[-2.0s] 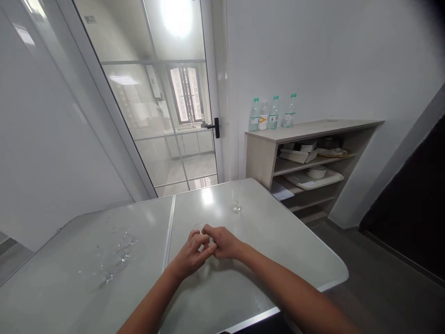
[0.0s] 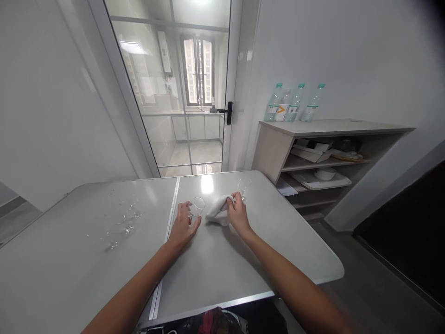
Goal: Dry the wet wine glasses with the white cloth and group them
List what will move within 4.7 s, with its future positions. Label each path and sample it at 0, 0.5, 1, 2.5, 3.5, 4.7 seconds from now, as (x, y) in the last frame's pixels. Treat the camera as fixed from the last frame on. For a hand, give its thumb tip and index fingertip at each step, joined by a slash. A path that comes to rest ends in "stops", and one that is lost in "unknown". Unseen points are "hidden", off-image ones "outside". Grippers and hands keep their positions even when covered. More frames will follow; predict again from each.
clear wine glass: (197, 210) (200, 209) (201, 213) (205, 226) (208, 223) (206, 221)
white cloth: (218, 212) (219, 211) (229, 192) (213, 219) stops
left hand: (198, 216)/(193, 205) (200, 217)/(195, 206) (203, 220)/(198, 208) (206, 223)/(206, 232) (208, 226)/(205, 231) (209, 227)/(206, 226)
right hand: (229, 199)/(230, 201) (232, 199)/(229, 201) (229, 196)/(226, 194) (222, 207)/(208, 208) (222, 201)/(209, 204) (223, 199)/(210, 202)

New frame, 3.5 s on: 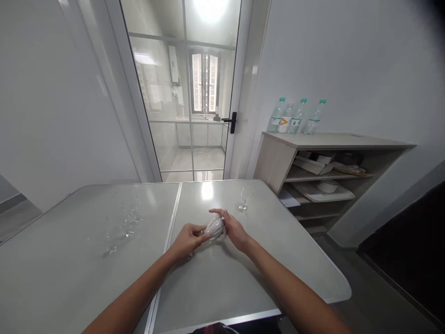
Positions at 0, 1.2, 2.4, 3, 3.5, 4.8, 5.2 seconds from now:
white cloth: (216, 227) (215, 229) (218, 229) (214, 232) (213, 233) (207, 224) (222, 229)
left hand: (210, 235)/(206, 240) (211, 235)/(207, 235) (211, 237)/(205, 241) (209, 237)/(204, 238) (206, 235)/(192, 242) (208, 236)/(206, 241) (210, 237)/(209, 234)
right hand: (225, 209)/(211, 212) (226, 207)/(213, 209) (225, 211)/(212, 214) (217, 225)/(209, 216) (218, 235)/(206, 219) (218, 232)/(208, 226) (220, 220)/(222, 224)

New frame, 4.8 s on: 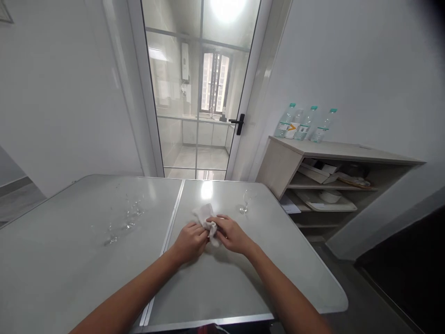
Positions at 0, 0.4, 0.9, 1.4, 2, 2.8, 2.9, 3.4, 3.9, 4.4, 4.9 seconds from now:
clear wine glass: (210, 229) (218, 233) (212, 229) (214, 231) (216, 224) (216, 229) (217, 229) (223, 228) (214, 220) (205, 221) (205, 227)
white cloth: (209, 223) (223, 229) (216, 224) (217, 232) (219, 220) (218, 225) (216, 226) (220, 223) (206, 231) (211, 244) (206, 251)
left hand: (208, 234)/(206, 239) (210, 236)/(210, 233) (210, 228)/(208, 238) (208, 236)/(207, 238) (210, 228)/(206, 240) (213, 239)/(206, 247) (213, 240)/(206, 248) (217, 237)/(213, 246) (213, 230)/(215, 226) (203, 221)/(202, 208) (203, 223)/(204, 213)
right hand: (219, 232)/(209, 224) (222, 220)/(223, 224) (221, 232)/(213, 228) (216, 225)/(218, 230) (228, 212)/(218, 213) (217, 224)/(215, 223) (217, 223)/(215, 222) (233, 212)/(223, 212) (214, 225)/(209, 221) (209, 229)/(206, 233) (205, 233)/(203, 235)

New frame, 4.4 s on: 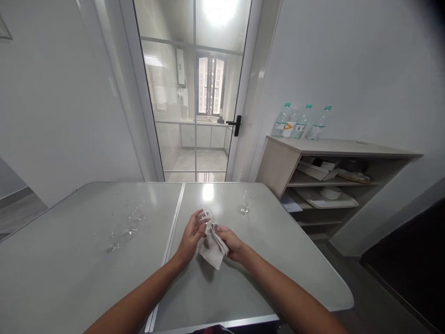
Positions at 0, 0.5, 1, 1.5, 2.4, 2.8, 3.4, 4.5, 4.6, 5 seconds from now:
clear wine glass: (207, 224) (207, 229) (206, 227) (207, 226) (206, 230) (206, 227) (205, 229) (206, 236) (206, 236) (210, 241)
white cloth: (213, 247) (208, 254) (207, 245) (209, 244) (208, 257) (207, 241) (208, 245) (214, 234) (213, 234) (217, 235)
left hand: (205, 224)/(203, 211) (204, 225)/(205, 216) (205, 226)/(203, 215) (205, 225)/(203, 214) (203, 222)/(203, 217) (204, 224)/(200, 216) (202, 223)/(201, 215) (211, 247)/(205, 226) (211, 248)/(206, 227) (213, 254)/(213, 233)
right hand: (210, 232)/(208, 236) (207, 235)/(205, 238) (204, 235)/(204, 234) (206, 233)/(204, 232) (208, 238)/(204, 243) (209, 235)/(208, 236) (207, 237)/(207, 239) (214, 224)/(214, 225) (215, 224)/(213, 224) (213, 227)/(217, 225)

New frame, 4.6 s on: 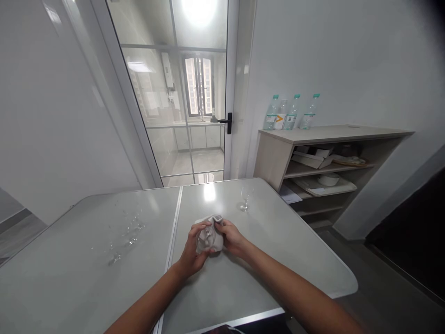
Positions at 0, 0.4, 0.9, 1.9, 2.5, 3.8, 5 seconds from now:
clear wine glass: (206, 238) (210, 242) (211, 243) (211, 241) (207, 238) (207, 220) (249, 209)
white cloth: (213, 235) (218, 235) (218, 239) (220, 244) (216, 238) (212, 254) (231, 231)
left hand: (212, 249)/(205, 228) (215, 255)/(212, 234) (216, 256)/(212, 233) (214, 253)/(211, 230) (211, 249)/(205, 226) (206, 226)/(194, 208) (210, 229)/(207, 222)
right hand: (214, 225)/(213, 225) (213, 228)/(217, 225) (212, 228)/(217, 228) (211, 231)/(211, 232) (213, 227)/(214, 228) (214, 254)/(205, 235) (234, 231)/(237, 221)

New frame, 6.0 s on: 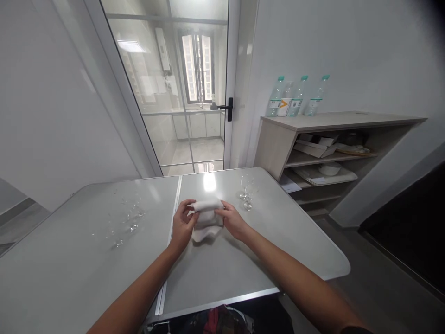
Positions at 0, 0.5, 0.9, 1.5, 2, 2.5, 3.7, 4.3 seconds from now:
clear wine glass: (130, 218) (130, 218) (128, 221) (136, 213) (176, 216) (200, 220) (197, 213) (207, 212)
white cloth: (207, 220) (214, 230) (213, 232) (212, 232) (209, 229) (206, 224) (213, 232) (217, 214)
left hand: (199, 211)/(196, 203) (161, 198)/(160, 190) (149, 199)/(143, 192) (143, 210)/(151, 201) (175, 210)/(190, 209) (209, 232)/(215, 238) (200, 210)/(197, 205) (209, 221)/(204, 207)
right hand: (216, 211)/(213, 207) (214, 217)/(212, 216) (212, 219)/(211, 219) (213, 218)/(212, 218) (214, 213)/(212, 207) (208, 219)/(203, 213) (215, 210)/(214, 210) (218, 208)/(215, 198)

